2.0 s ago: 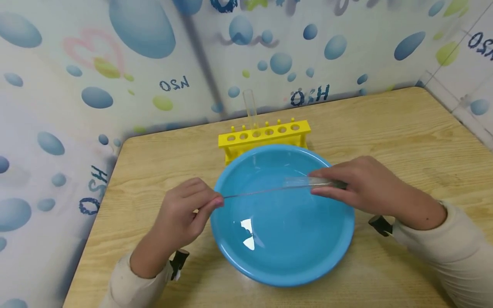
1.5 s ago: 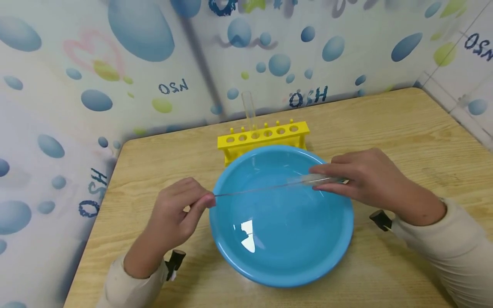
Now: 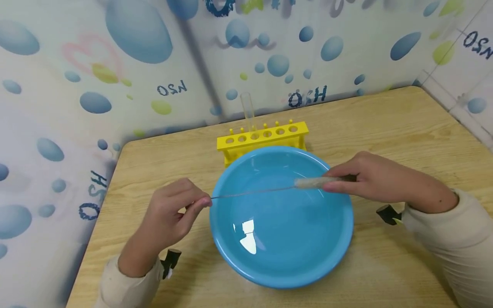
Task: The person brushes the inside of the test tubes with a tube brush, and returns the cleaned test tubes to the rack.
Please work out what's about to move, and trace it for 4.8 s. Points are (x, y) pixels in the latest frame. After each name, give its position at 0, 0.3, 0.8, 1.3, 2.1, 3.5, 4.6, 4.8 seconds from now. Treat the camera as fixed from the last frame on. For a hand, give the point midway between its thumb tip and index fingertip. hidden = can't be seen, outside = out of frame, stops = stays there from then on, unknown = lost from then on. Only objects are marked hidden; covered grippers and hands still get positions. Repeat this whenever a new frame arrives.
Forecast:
wire test tube brush: (277, 189) (270, 183) (265, 190) (258, 190) (246, 193) (237, 200) (236, 198) (245, 201)
clear glass test tube: (339, 181) (337, 174) (339, 180) (340, 178) (343, 178) (350, 182) (355, 144) (339, 109)
left hand: (206, 203) (197, 200) (192, 202) (184, 205) (170, 209) (162, 213) (163, 207) (182, 203)
right hand: (319, 189) (318, 181) (319, 190) (318, 188) (321, 188) (330, 196) (329, 148) (323, 119)

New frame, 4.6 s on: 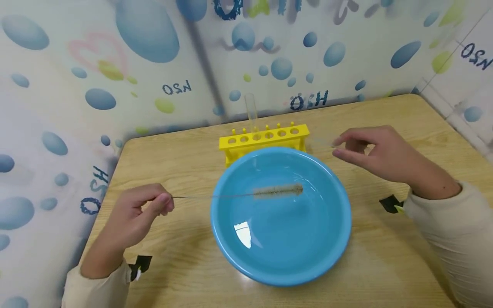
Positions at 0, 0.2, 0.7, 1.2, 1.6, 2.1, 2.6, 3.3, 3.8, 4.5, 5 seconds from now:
wire test tube brush: (237, 196) (247, 200) (259, 203) (264, 205) (265, 206) (265, 206) (265, 207) (265, 207) (265, 207) (265, 205) (258, 204)
clear glass test tube: (354, 147) (340, 112) (324, 86) (300, 103) (297, 114) stops
clear glass test tube: (253, 121) (253, 121) (253, 121) (253, 121) (253, 121) (253, 121) (253, 121) (253, 121) (253, 118) (314, 127) (348, 171)
left hand: (166, 202) (184, 199) (209, 202) (216, 205) (217, 206) (217, 206) (217, 207) (217, 207) (217, 207) (217, 205) (207, 200)
right hand: (329, 150) (324, 122) (308, 94) (291, 110) (287, 121) (288, 121) (278, 133) (249, 120) (245, 119) (305, 131) (332, 170)

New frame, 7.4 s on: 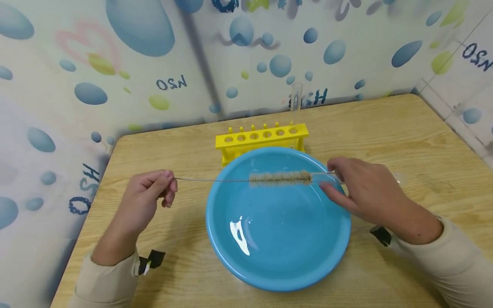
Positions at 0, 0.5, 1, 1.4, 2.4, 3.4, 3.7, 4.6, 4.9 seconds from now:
wire test tube brush: (233, 181) (234, 181) (235, 183) (246, 184) (260, 191) (271, 196) (273, 193) (277, 189) (280, 189)
clear glass test tube: (355, 179) (357, 182) (350, 180) (355, 181) (354, 185) (351, 190) (353, 190) (355, 187) (357, 184)
left hand: (168, 182) (168, 182) (169, 183) (180, 187) (195, 197) (205, 199) (195, 191) (204, 200) (208, 210)
right hand: (322, 179) (323, 185) (320, 183) (320, 184) (316, 189) (312, 192) (312, 192) (314, 190) (315, 188)

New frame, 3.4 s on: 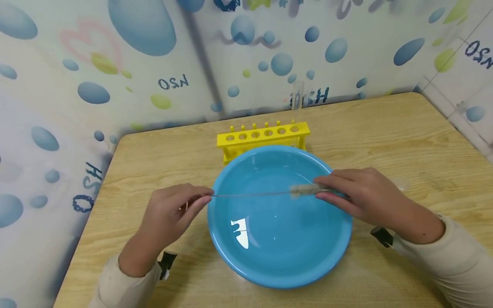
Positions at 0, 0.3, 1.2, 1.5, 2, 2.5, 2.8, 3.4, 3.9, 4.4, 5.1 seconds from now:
wire test tube brush: (273, 193) (274, 191) (279, 187) (281, 187) (282, 188) (285, 194) (289, 188) (303, 200) (300, 198) (304, 207) (301, 202)
clear glass test tube: (352, 187) (355, 187) (357, 184) (359, 181) (356, 182) (347, 187) (342, 181) (339, 194) (331, 187) (332, 198) (329, 193)
left hand: (206, 197) (197, 188) (206, 197) (210, 207) (214, 205) (215, 205) (218, 211) (235, 216) (242, 229) (248, 227) (239, 228)
right hand: (313, 190) (313, 189) (316, 188) (316, 185) (313, 188) (300, 194) (299, 188) (296, 201) (292, 196) (288, 207) (287, 204)

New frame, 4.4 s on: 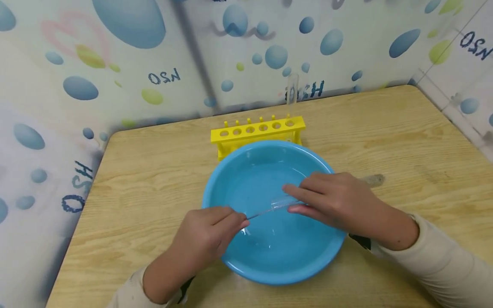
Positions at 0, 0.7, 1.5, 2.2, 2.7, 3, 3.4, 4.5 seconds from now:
wire test tube brush: (300, 203) (297, 197) (295, 191) (291, 190) (285, 186) (284, 187) (277, 178) (272, 173)
clear glass test tube: (328, 192) (326, 188) (329, 182) (332, 181) (334, 179) (337, 179) (342, 167) (343, 169)
left hand: (243, 224) (234, 225) (224, 217) (219, 213) (213, 207) (210, 207) (205, 203) (198, 191)
right hand: (283, 203) (283, 200) (290, 192) (296, 188) (297, 184) (300, 186) (301, 175) (303, 172)

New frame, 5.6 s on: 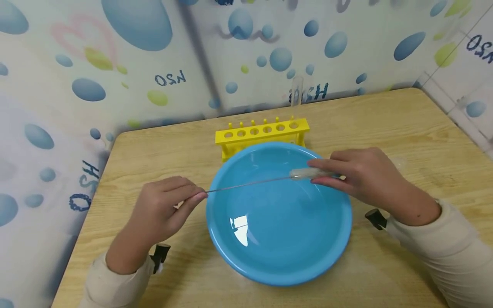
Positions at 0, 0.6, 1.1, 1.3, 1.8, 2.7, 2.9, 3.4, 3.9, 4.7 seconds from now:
wire test tube brush: (273, 179) (263, 179) (255, 181) (251, 176) (252, 181) (241, 179) (239, 177) (239, 177) (243, 183) (257, 191)
clear glass test tube: (347, 169) (345, 177) (347, 174) (349, 169) (350, 177) (354, 173) (354, 168) (356, 173) (354, 178) (350, 185)
left hand: (201, 198) (184, 188) (177, 188) (175, 184) (176, 186) (165, 185) (162, 185) (167, 182) (176, 183) (186, 191)
right hand: (309, 175) (304, 180) (308, 180) (309, 175) (312, 183) (316, 178) (318, 174) (321, 175) (319, 185) (316, 194)

